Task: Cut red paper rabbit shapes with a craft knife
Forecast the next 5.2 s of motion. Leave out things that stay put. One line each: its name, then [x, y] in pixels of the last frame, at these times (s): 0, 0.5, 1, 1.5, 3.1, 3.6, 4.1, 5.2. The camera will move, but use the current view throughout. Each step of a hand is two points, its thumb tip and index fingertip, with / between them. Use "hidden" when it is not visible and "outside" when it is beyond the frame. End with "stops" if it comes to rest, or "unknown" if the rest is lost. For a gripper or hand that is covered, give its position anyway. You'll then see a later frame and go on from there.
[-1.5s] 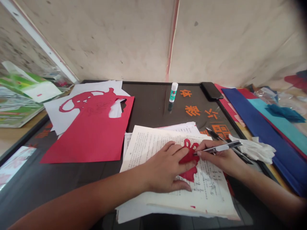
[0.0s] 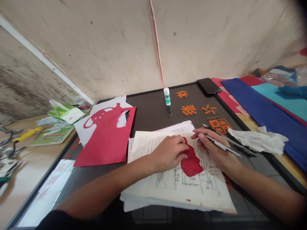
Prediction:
red paper rabbit cutout: [190, 160] [192, 151] [192, 146] [191, 146] [192, 149] [194, 145] [194, 148] [192, 146]
silver craft knife: [221, 146] [218, 143] [219, 151] [220, 150] [222, 150] [227, 148] [226, 151] [214, 146]
red paper sheet with cut-out hole: [108, 138] [108, 138] [108, 138] [108, 138] [108, 138] [108, 138] [108, 138] [158, 120]
left hand: [185, 156]/[189, 153] [183, 141]/[184, 146] [184, 140]/[187, 142] [185, 141]/[188, 139] [183, 137]/[185, 139] unknown
right hand: [199, 135]/[194, 134] [197, 141]/[194, 131] [193, 143]/[187, 140] [190, 143]/[187, 139] [192, 144]/[189, 146] [198, 145]/[194, 141] [197, 142]/[194, 142] [192, 146]/[194, 137]

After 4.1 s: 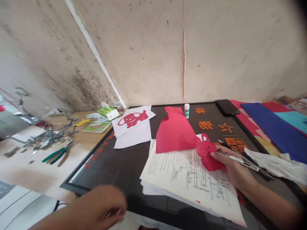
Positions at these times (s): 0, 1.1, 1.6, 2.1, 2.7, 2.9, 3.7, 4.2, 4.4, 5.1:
red paper rabbit cutout: [208, 154] [207, 154] [209, 155] [199, 151] [176, 139] [178, 142] [179, 138] [174, 144] [178, 146] [180, 149]
silver craft knife: [238, 161] [228, 157] [232, 158] [227, 157] [202, 142] [202, 143] [203, 143] [206, 137] [208, 133] [199, 137]
red paper sheet with cut-out hole: [175, 132] [178, 128] hidden hidden [134, 121] stops
left hand: [130, 204]/[127, 208] [176, 136]/[176, 134] unknown
right hand: [212, 149]/[209, 149] [207, 153]/[210, 147] [209, 160]/[210, 148] [201, 147]/[201, 145] [184, 137]/[183, 138] [184, 139]/[185, 141] [185, 135]/[186, 138] [188, 132]/[189, 133] [191, 130]/[193, 129] [186, 138]/[187, 140]

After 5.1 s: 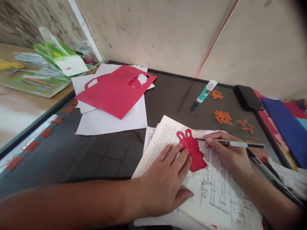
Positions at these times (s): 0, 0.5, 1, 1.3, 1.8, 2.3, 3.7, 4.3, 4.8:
red paper rabbit cutout: [193, 152] [193, 152] [193, 152] [194, 153] [194, 153] [196, 154] [198, 152] [199, 151] [197, 154]
silver craft knife: [231, 143] [227, 143] [225, 143] [226, 144] [227, 146] [226, 145] [227, 147] [234, 142] [237, 165]
right hand: [205, 138]/[204, 139] [201, 141]/[200, 142] [199, 142]/[199, 143] [199, 143]/[198, 143] [200, 143]/[199, 144] [199, 142]/[199, 145] [200, 143]/[200, 147] [206, 138]/[207, 141] [207, 149]/[206, 150]

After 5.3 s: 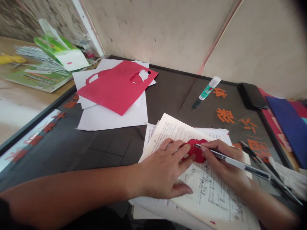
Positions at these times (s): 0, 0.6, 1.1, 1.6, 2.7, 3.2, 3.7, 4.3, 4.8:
red paper rabbit cutout: [196, 150] [196, 151] [197, 151] [199, 150] [212, 140] [205, 143] [206, 139] [203, 141] [200, 140]
silver craft knife: [232, 162] [230, 159] [229, 163] [229, 168] [257, 152] [249, 144] [248, 146] [242, 146] [236, 158]
left hand: [193, 194]/[195, 157] [193, 193]/[192, 156] [194, 193]/[192, 154] [194, 194]/[193, 154] [216, 137]/[199, 119] [206, 136]/[195, 118] [210, 139]/[204, 126] [213, 137]/[212, 134] [207, 131]/[205, 135]
right hand: [203, 148]/[203, 149] [202, 147]/[201, 148] [201, 150]/[200, 150] [203, 152]/[201, 153] [227, 135]/[236, 131] [226, 131]/[228, 128] [218, 139]/[228, 130] [212, 140]/[221, 132] [209, 143]/[224, 142]

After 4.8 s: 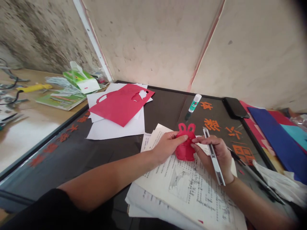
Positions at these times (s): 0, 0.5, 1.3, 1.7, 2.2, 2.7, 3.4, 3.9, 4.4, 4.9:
red paper rabbit cutout: [186, 144] [189, 145] [185, 141] [186, 144] [214, 170] stops
silver craft knife: [214, 157] [216, 154] [218, 154] [219, 151] [246, 171] [250, 171] [255, 171] [256, 167] [254, 168] [254, 165]
left hand: [190, 135]/[190, 139] [192, 140]/[193, 144] [189, 134]/[191, 139] [190, 136]/[191, 141] [200, 159]/[205, 156] [215, 197]/[213, 174] [210, 194]/[212, 174] stops
right hand: [194, 146]/[204, 144] [197, 143]/[204, 141] [195, 145]/[208, 141] [198, 140]/[208, 138] [220, 159]/[229, 158] unknown

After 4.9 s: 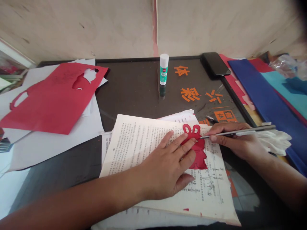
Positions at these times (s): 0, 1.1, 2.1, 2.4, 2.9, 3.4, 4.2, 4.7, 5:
red paper rabbit cutout: [196, 149] [196, 148] [196, 147] [197, 147] [196, 147] [195, 145] [193, 138] stops
silver craft knife: [239, 132] [238, 136] [240, 135] [240, 134] [240, 135] [242, 139] [241, 136] stops
left hand: [195, 178]/[195, 153] [195, 178]/[194, 153] [193, 177]/[197, 152] [194, 177]/[196, 152] [193, 177]/[196, 152] [193, 180]/[202, 159] [194, 179]/[197, 151] stops
right hand: [208, 137]/[207, 135] [207, 139]/[207, 138] [208, 136]/[208, 133] [208, 136]/[208, 133] [209, 139]/[209, 139] [209, 143]/[207, 142] [210, 142]/[207, 139] stops

